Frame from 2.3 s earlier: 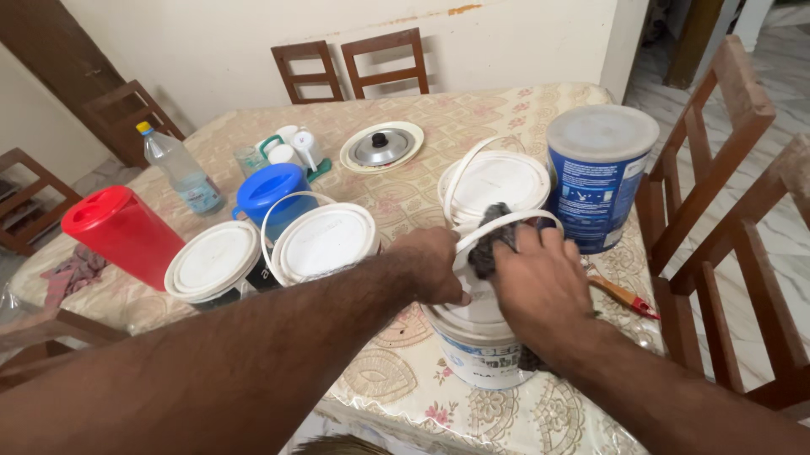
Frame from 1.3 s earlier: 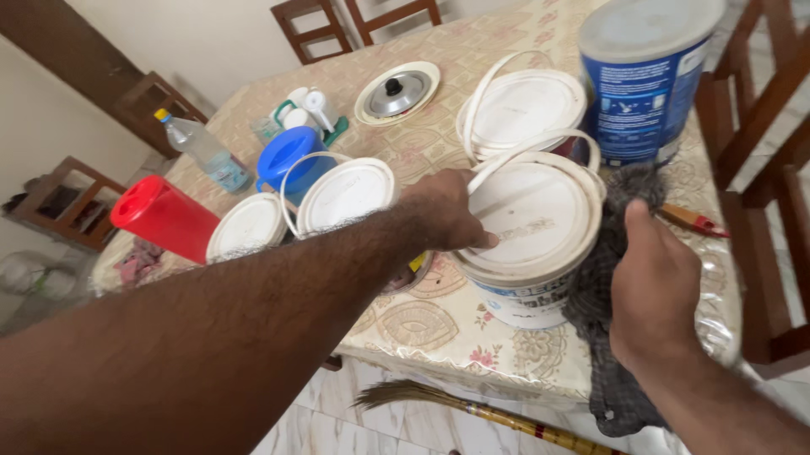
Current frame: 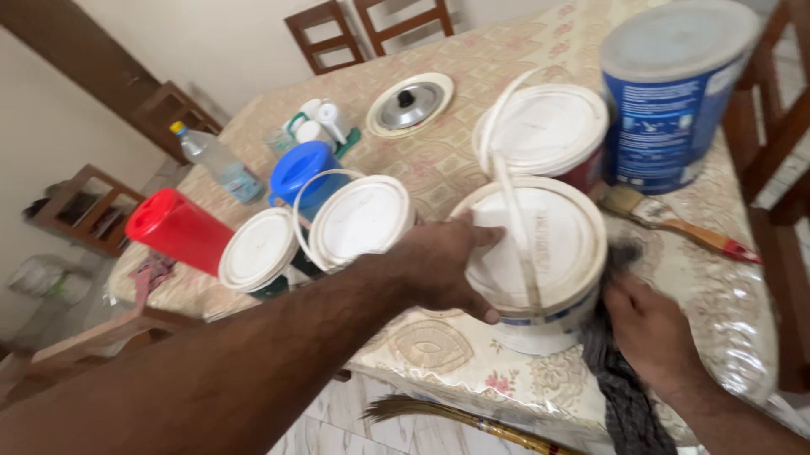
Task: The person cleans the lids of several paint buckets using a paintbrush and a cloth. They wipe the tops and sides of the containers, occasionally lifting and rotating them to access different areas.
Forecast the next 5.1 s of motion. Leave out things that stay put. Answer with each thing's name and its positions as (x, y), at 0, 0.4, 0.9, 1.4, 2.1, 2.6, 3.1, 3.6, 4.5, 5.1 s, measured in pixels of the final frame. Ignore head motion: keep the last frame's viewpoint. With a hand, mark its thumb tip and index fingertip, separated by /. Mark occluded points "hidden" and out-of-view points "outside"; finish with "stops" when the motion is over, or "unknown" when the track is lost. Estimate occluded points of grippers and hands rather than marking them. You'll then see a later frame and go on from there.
dark grey checked cloth: (615, 354) (605, 320) (600, 340) (598, 303) (581, 310) (578, 339) (605, 318) (593, 315) (581, 357) (574, 336)
left hand: (489, 324)/(495, 228) (508, 331)/(498, 235) (530, 332)/(495, 241) (552, 321)/(493, 242) (530, 319)/(482, 275) (542, 272)/(492, 240) (493, 261)/(458, 208) (503, 272)/(447, 256) (493, 258)/(451, 286) (518, 225)/(466, 262)
right hand: (610, 286)/(610, 271) (613, 292)/(609, 271) (600, 355)/(618, 303) (612, 285)/(607, 265) (606, 274)/(603, 266) (604, 300)/(626, 299) (623, 260)/(604, 268) (622, 266)/(610, 268) (609, 304)/(613, 304) (609, 301)/(611, 301)

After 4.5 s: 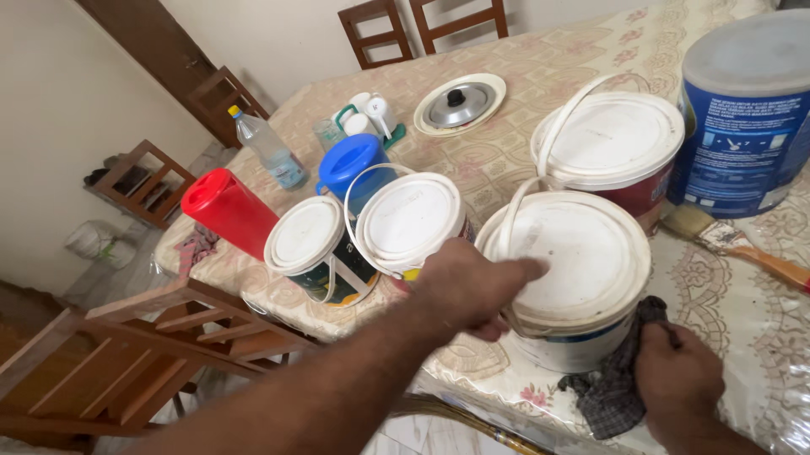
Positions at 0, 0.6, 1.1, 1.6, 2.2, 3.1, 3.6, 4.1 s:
white paint bucket with blue band: (568, 279) (582, 272) (456, 239) (417, 72) (461, 132) (463, 144) stops
dark red paint bucket with beige band: (609, 155) (609, 155) (609, 155) (609, 155) (609, 155) (567, 166) (589, 279) (614, 309)
dark grey checked cloth: (616, 379) (612, 357) (627, 379) (463, 169) (472, 165) (591, 284) (778, 382) (717, 418)
left hand: (539, 269)/(490, 294) (570, 237)/(506, 271) (448, 26)/(446, 62) outside (443, 61)/(450, 67) (586, 134)/(546, 119) (515, 241)/(509, 249) (564, 339)/(540, 281)
right hand: (651, 327)/(654, 328) (654, 324)/(656, 324) (661, 326)/(648, 328) (485, 89)/(474, 96) (493, 90)/(492, 102) (643, 216)/(630, 220) outside/(806, 301) (733, 342)/(705, 339)

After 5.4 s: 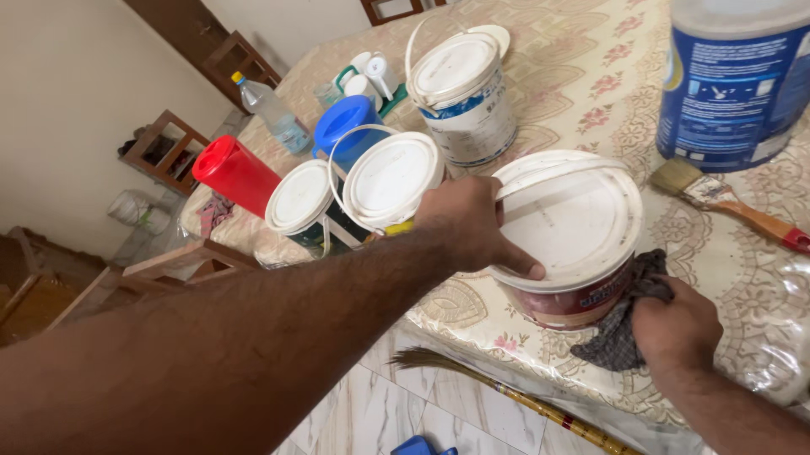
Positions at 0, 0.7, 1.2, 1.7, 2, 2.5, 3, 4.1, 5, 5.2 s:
dark red paint bucket with beige band: (566, 240) (566, 244) (569, 244) (558, 248) (556, 262) (542, 264) (555, 272) (555, 264) (566, 247) (560, 243)
dark grey checked cloth: (626, 316) (643, 292) (677, 295) (651, 261) (631, 313) (634, 290) (658, 311) (633, 332) (631, 308) (643, 250)
left hand: (538, 280)/(492, 230) (564, 271)/(486, 215) (505, 183)/(471, 199) (478, 279)/(515, 200) (497, 306)/(478, 217) (510, 327)/(443, 225) (537, 331)/(475, 237) (558, 328)/(456, 270) (567, 309)/(472, 230) (584, 302)/(480, 239)
right hand: (651, 287)/(651, 270) (670, 266)/(663, 257) (730, 275)/(720, 268) (673, 233)/(657, 235) (655, 272)/(647, 270) (648, 258)/(632, 252) (692, 279)/(699, 272) (648, 293)/(640, 283) (653, 272)/(650, 255) (657, 259)/(661, 230)

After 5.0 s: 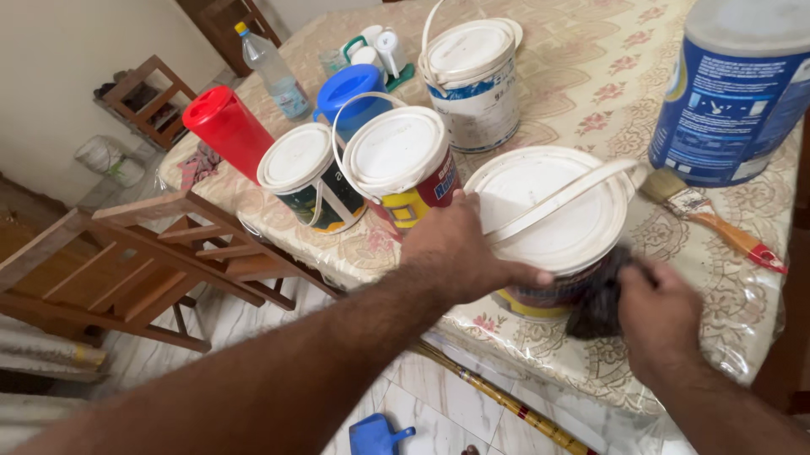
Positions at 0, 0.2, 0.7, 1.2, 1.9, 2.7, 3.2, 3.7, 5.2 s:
dark red paint bucket with beige band: (549, 230) (545, 226) (548, 219) (542, 208) (550, 229) (558, 222) (582, 252) (571, 251) (516, 263)
dark grey checked cloth: (601, 297) (617, 243) (613, 264) (624, 222) (599, 303) (593, 322) (676, 226) (582, 376) (513, 223)
left hand: (545, 286)/(462, 210) (561, 281)/(469, 218) (555, 281)/(494, 242) (562, 237)/(530, 240) (509, 255)/(497, 217) (530, 256)/(528, 216) (569, 183)/(534, 177) (570, 194)/(537, 182) (514, 314)/(436, 212)
right hand: (624, 265)/(623, 249) (629, 251)/(635, 225) (620, 270)/(633, 247) (629, 235)/(639, 216) (614, 288)/(623, 278) (620, 308)/(620, 295) (669, 248)/(686, 216) (578, 391)/(580, 332) (499, 237)/(524, 197)

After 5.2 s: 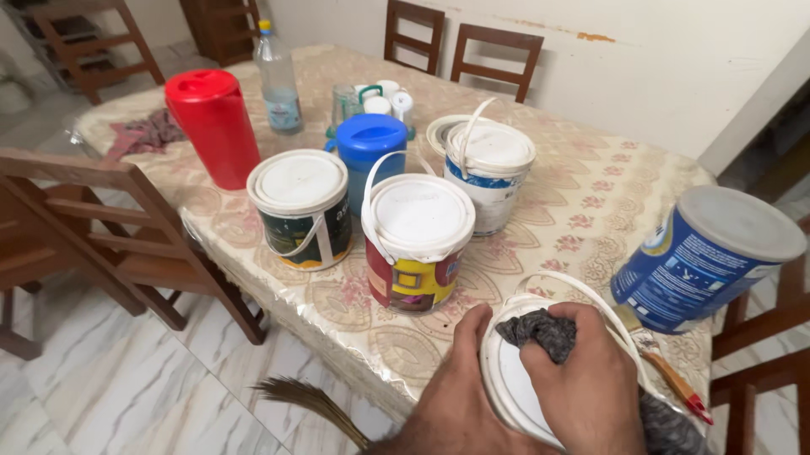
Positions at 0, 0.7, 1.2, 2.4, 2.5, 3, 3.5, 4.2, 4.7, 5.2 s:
dark red paint bucket with beige band: (544, 377) (517, 382) (533, 393) (544, 382) (550, 374) (542, 207) (565, 195) (579, 206) stops
red and yellow paint bucket: (416, 241) (416, 241) (416, 241) (416, 241) (416, 241) (416, 241) (416, 241) (398, 245) (528, 344) (526, 372)
dark grey checked cloth: (542, 334) (524, 342) (713, 417) (662, 443) (675, 446) outside (661, 451) (588, 363) (706, 441) (614, 403)
left hand: (551, 437)/(470, 303) outside/(454, 310) (511, 429)/(436, 329) (496, 378)/(477, 381) (504, 361)/(483, 365) (519, 202)/(519, 213) (563, 186)/(567, 192) (361, 195)/(361, 212) (493, 253)/(483, 277) (496, 294)/(487, 316)
right hand: (527, 344)/(555, 310) (491, 311)/(498, 290) (642, 354)/(619, 345) (726, 430)/(687, 411) (739, 441)/(698, 419) outside outside/(674, 425) (660, 373)/(608, 365) (787, 431)/(729, 429) (599, 385)/(618, 384)

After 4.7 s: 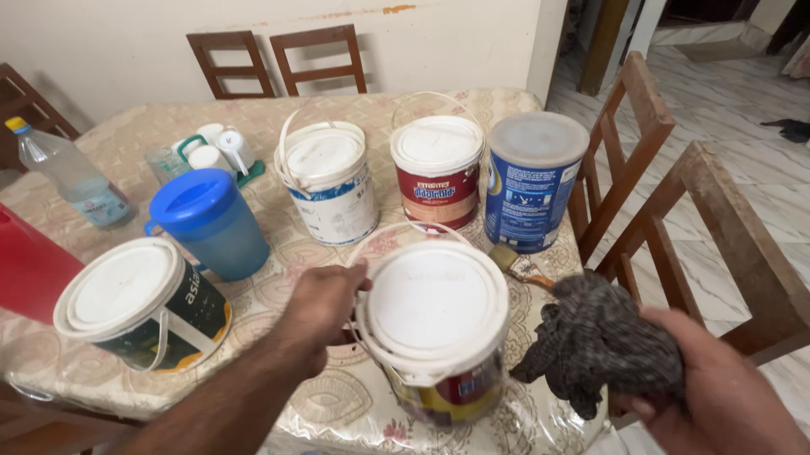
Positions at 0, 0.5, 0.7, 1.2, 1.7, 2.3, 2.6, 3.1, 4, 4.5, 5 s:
red and yellow paint bucket: (437, 329) (452, 350) (459, 353) (450, 359) (461, 353) (458, 354) (462, 341) (452, 338) (459, 331) (463, 266) (434, 307)
dark grey checked cloth: (597, 344) (515, 352) (511, 342) (501, 299) (439, 291) (479, 272) (530, 317) (533, 441) outside (552, 354) (534, 430)
left hand: (364, 265)/(368, 289) (397, 294)/(397, 317) (385, 303)/(390, 322) (435, 366)/(403, 321) (438, 359)/(402, 316) (439, 351)/(404, 314) (440, 352)/(398, 320) (439, 361)/(390, 345) (427, 360)/(367, 306) (401, 334)/(370, 310) (382, 419)/(382, 382)
right hand: (644, 308)/(610, 324) (496, 344)/(516, 332) (493, 357)/(511, 324) (391, 317)/(389, 298) (426, 309)/(421, 295) (427, 296)/(411, 273) (507, 280)/(509, 274) (526, 338)/(526, 312) outside (523, 313)/(526, 289) (509, 393)/(508, 361)

